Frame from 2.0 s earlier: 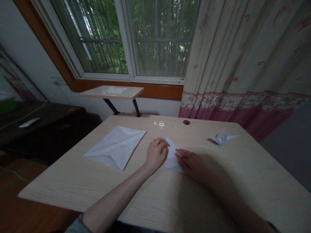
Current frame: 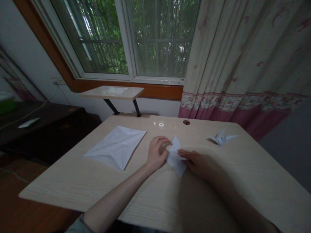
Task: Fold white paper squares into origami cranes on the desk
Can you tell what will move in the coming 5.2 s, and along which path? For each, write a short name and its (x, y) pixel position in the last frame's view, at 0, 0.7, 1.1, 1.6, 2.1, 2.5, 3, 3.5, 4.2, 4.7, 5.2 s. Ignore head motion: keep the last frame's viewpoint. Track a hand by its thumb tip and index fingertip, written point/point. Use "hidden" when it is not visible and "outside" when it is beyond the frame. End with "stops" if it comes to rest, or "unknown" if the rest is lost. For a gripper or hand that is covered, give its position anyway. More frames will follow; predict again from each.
left hand: (165, 150)/(170, 143) (180, 170)/(179, 142) (180, 171)/(182, 153) (180, 170)/(176, 151) (180, 171)/(177, 147) (179, 170)/(178, 147) (180, 170)/(178, 148) (179, 167)/(178, 147) (177, 161)/(175, 145) (175, 158)/(174, 149) (173, 157)/(173, 145)
right hand: (187, 161)/(178, 153) (186, 156)/(181, 147) (188, 150)/(186, 141) (188, 149)/(186, 141) (189, 149)/(186, 145) (191, 148)/(187, 144) (188, 150)/(184, 145) (186, 152)/(182, 148) (186, 153)/(180, 150) stops

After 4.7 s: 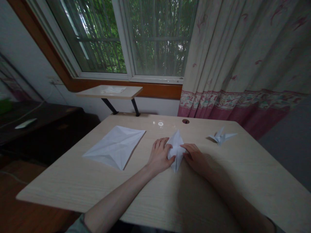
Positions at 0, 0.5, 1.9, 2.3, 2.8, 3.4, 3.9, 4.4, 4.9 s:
left hand: (174, 157)/(173, 148) (172, 156)/(172, 144) (169, 148)/(169, 145) (168, 149)/(167, 147) (169, 149)/(171, 145) (171, 149)/(172, 151) (172, 152)/(174, 154) (173, 152)/(175, 154) (177, 165)/(176, 154)
right hand: (185, 153)/(179, 147) (185, 153)/(180, 147) (184, 154)/(179, 145) (184, 155)/(178, 146) (184, 153)/(183, 138) (188, 152)/(181, 146) (184, 153)/(179, 150) stops

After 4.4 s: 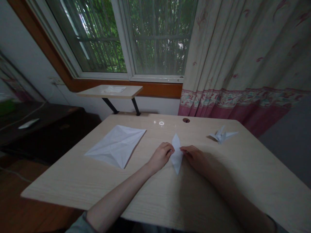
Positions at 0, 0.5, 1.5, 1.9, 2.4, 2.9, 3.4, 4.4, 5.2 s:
left hand: (174, 151)/(176, 153) (178, 164)/(177, 153) (171, 150)/(173, 150) (170, 151)/(172, 149) (169, 150)/(172, 149) (166, 149)/(173, 147) (168, 153)/(174, 146) (172, 150)/(173, 146) (173, 152)/(174, 149)
right hand: (186, 152)/(180, 151) (188, 153)/(181, 150) (185, 151)/(183, 153) (182, 154)/(183, 158) (179, 162)/(179, 165) (178, 169)/(180, 170) (188, 159)/(179, 151) (184, 150)/(181, 145) (186, 151)/(179, 150)

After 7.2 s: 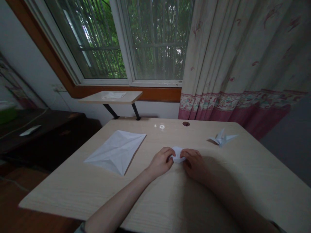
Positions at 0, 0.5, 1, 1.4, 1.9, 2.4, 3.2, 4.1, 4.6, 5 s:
right hand: (188, 163)/(180, 158) (186, 161)/(181, 160) (185, 158)/(183, 161) (185, 158)/(185, 160) (184, 158)/(185, 160) (183, 156)/(183, 158) (191, 159)/(184, 158) (190, 161)/(179, 152) stops

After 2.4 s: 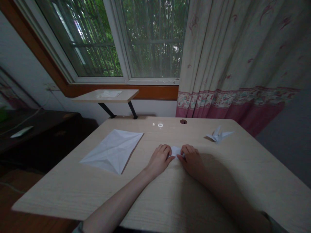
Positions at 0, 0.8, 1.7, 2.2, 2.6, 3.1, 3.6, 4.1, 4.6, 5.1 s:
left hand: (174, 157)/(172, 156) (170, 154)/(174, 156) (173, 157)/(174, 156) (171, 154)/(173, 155) (169, 152)/(170, 153) (174, 158)/(173, 150) (171, 156)/(175, 152) (164, 155)/(175, 152) (170, 154)/(175, 152) (168, 155)/(177, 155)
right hand: (181, 154)/(181, 156) (189, 157)/(181, 155) (188, 158)/(177, 150) (187, 158)/(177, 154) (187, 159)/(178, 157) (187, 158)/(179, 159) (188, 156)/(179, 152) (185, 156)/(179, 153) stops

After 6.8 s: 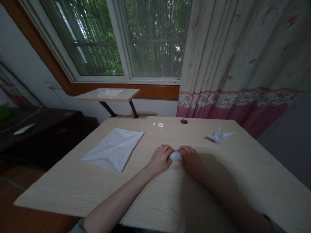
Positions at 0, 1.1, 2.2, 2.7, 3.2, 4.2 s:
left hand: (168, 157)/(176, 153) (174, 157)/(177, 157) (173, 154)/(173, 153) (174, 156)/(170, 153) (174, 156)/(171, 152) (175, 160)/(175, 156)

